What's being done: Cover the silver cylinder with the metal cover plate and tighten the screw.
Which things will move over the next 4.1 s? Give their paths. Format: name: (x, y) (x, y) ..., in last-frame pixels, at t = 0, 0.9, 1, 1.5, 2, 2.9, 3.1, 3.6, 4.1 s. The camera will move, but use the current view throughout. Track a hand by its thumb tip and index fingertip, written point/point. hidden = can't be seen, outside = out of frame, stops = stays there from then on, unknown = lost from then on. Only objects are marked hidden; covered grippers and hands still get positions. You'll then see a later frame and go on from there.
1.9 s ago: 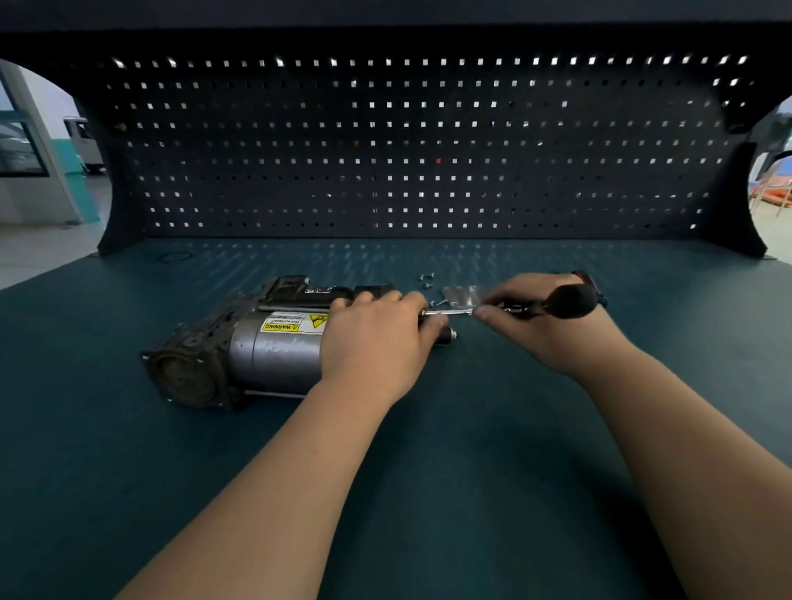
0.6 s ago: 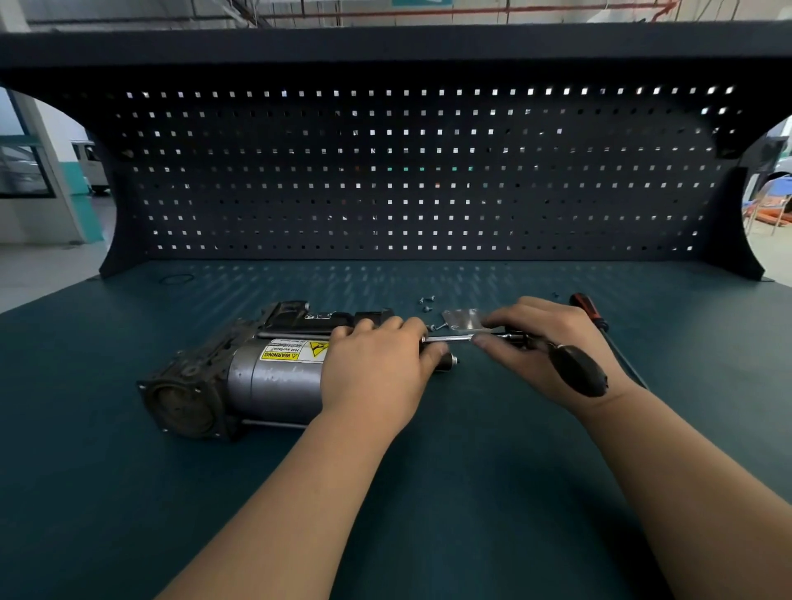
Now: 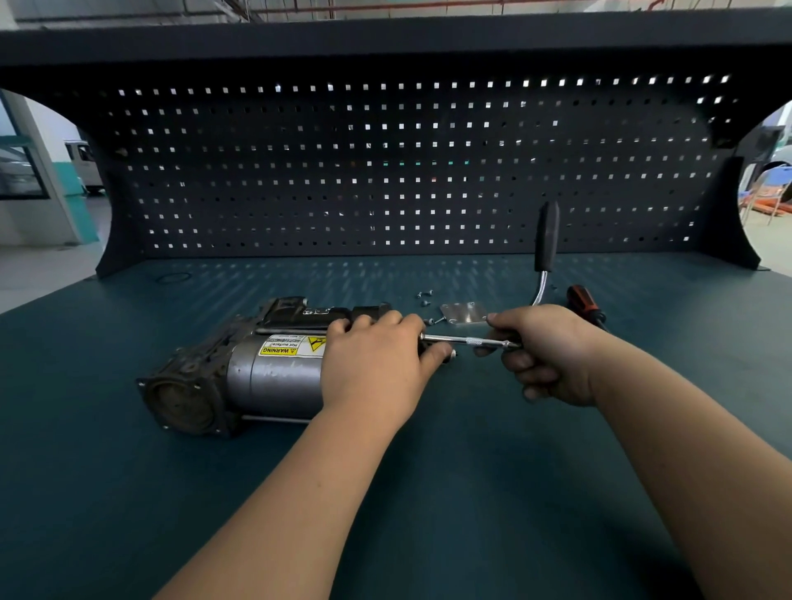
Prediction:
ratchet wrench with black handle and extension: (536, 302) (540, 324) (539, 315) (536, 299) (539, 337) (539, 297) (538, 311) (528, 348) (533, 303)
right hand: (485, 314)/(474, 353) (482, 305)/(497, 336) (483, 303)/(499, 339) (479, 311)/(479, 341) (476, 325)/(470, 313) (479, 316)/(477, 336) (478, 308)/(484, 337) (476, 319)/(475, 337) (476, 326)/(471, 357)

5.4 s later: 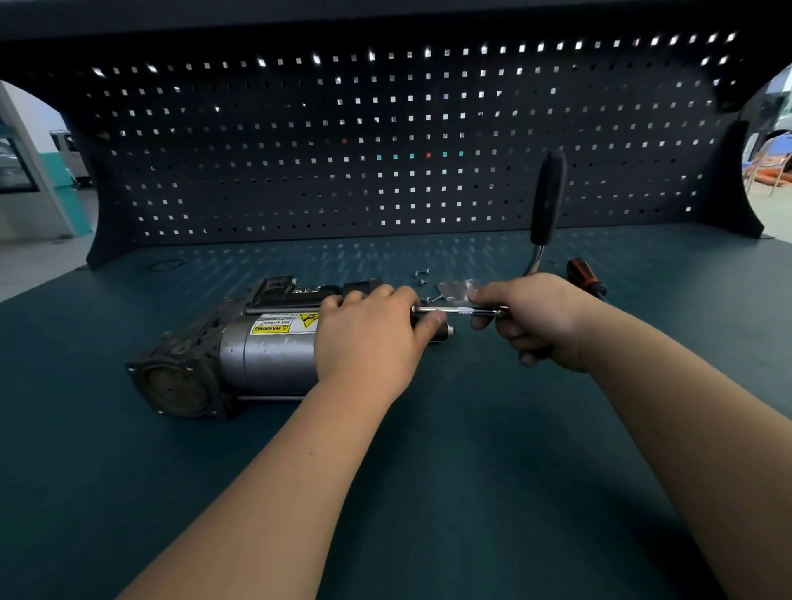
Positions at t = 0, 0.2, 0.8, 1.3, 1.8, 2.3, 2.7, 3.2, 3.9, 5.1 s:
ratchet wrench with black handle and extension: (532, 268) (531, 269) (530, 329) (525, 305) (533, 273) (534, 327) (529, 303) (536, 277) (531, 319) (533, 332)
right hand: (466, 291)/(475, 327) (465, 285)/(475, 329) (473, 307)/(468, 294) (465, 294)/(475, 316) (467, 294)/(471, 325) (469, 309)/(473, 289) (464, 294)/(477, 317) (467, 297)/(473, 321) (464, 313)/(465, 313) (470, 318)/(465, 300)

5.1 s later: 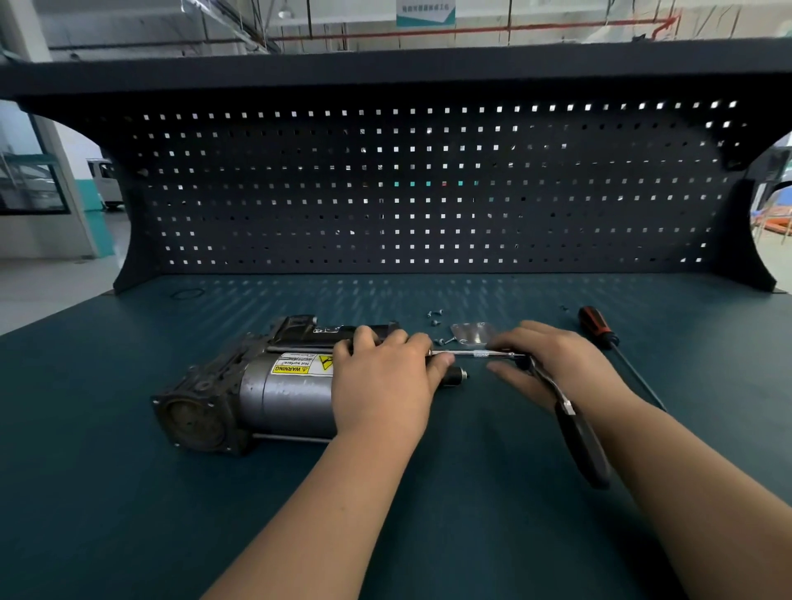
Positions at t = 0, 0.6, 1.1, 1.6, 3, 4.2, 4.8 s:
ratchet wrench with black handle and extension: (548, 384) (549, 337) (554, 350) (536, 371) (538, 369) (527, 433) (533, 385)
silver cylinder compressor assembly: (297, 386) (295, 384) (290, 376) stops
left hand: (448, 347)/(418, 346) (429, 369)/(416, 294) (400, 411)/(381, 313) (394, 422)/(382, 320) (405, 423)/(379, 320) (421, 433)/(399, 324) (398, 431)/(354, 322)
right hand: (486, 365)/(481, 348) (483, 349)/(489, 371) (495, 372)/(523, 389) (487, 398)/(515, 404) (494, 397)/(510, 400) (485, 434)/(505, 426) (487, 412)/(502, 444)

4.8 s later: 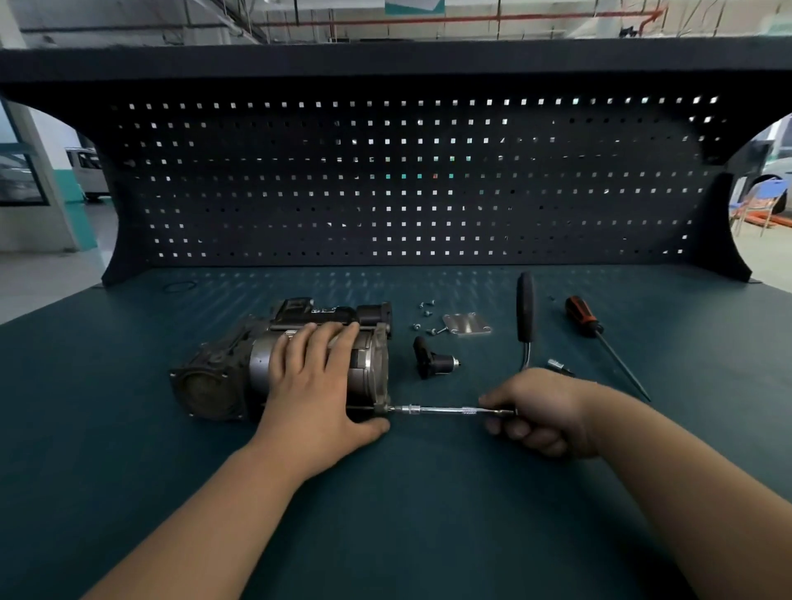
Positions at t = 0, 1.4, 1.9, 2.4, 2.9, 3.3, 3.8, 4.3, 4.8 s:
ratchet wrench with black handle and extension: (522, 371) (523, 388) (527, 402) (528, 402) (521, 384) (528, 414) (525, 385) (523, 391) (517, 416)
left hand: (393, 417)/(349, 313) (406, 414)/(358, 319) (402, 413)/(356, 323) (400, 415)/(357, 323) (400, 414)/(344, 315) (399, 415)/(337, 309) (397, 409)/(325, 315) (393, 408)/(328, 318) (389, 414)/(332, 317)
right hand: (478, 397)/(493, 427) (504, 401)/(520, 433) (504, 418)/(494, 405) (502, 418)/(501, 409) (501, 381)/(510, 430) (508, 433)/(487, 395) (499, 392)/(519, 432) (488, 411)/(507, 431) (481, 407)/(482, 421)

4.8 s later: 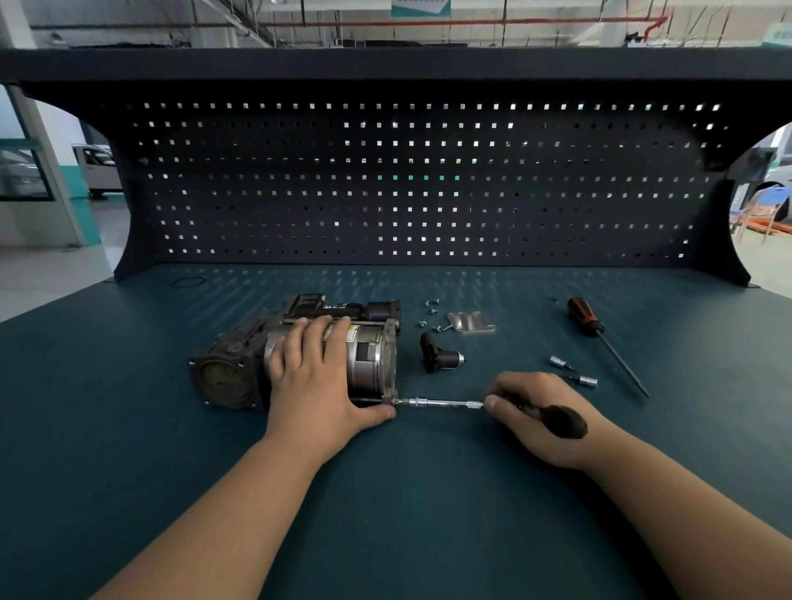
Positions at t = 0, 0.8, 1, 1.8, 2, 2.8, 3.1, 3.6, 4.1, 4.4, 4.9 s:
ratchet wrench with black handle and extension: (520, 408) (527, 383) (524, 422) (528, 373) (527, 376) (524, 370) (514, 399) (515, 407) (510, 427) (524, 454) (524, 373)
right hand: (485, 399)/(486, 413) (477, 408)/(497, 432) (486, 415)/(484, 410) (477, 411)/(488, 431) (474, 406)/(488, 430) (470, 395)/(487, 431) (476, 403)/(487, 421) (473, 418)/(496, 440) (476, 414)/(504, 435) (478, 409)/(476, 404) (470, 384)/(492, 431)

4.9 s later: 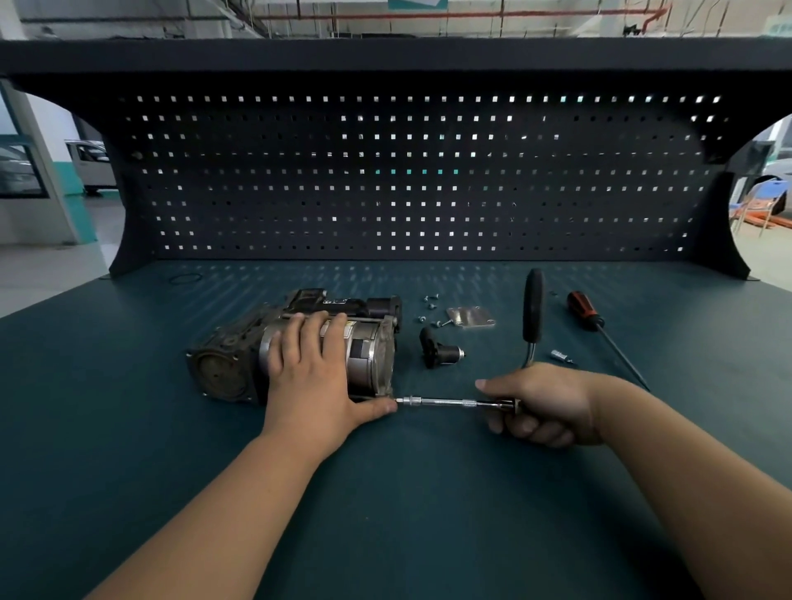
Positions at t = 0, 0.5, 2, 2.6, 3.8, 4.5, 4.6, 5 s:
ratchet wrench with black handle and extension: (526, 367) (520, 432) (526, 383) (497, 366) (522, 317) (500, 335) (519, 310) (507, 371)
left hand: (398, 398)/(336, 307) (403, 404)/(356, 296) (396, 406)/(353, 312) (379, 392)/(342, 322) (372, 391)/(342, 322) stops
right hand: (471, 379)/(494, 426) (478, 412)/(476, 405) (471, 412)/(489, 440) (481, 363)/(477, 378) (466, 347)/(458, 372) (465, 350)/(464, 359) (462, 344)/(458, 361) (482, 339)/(473, 328)

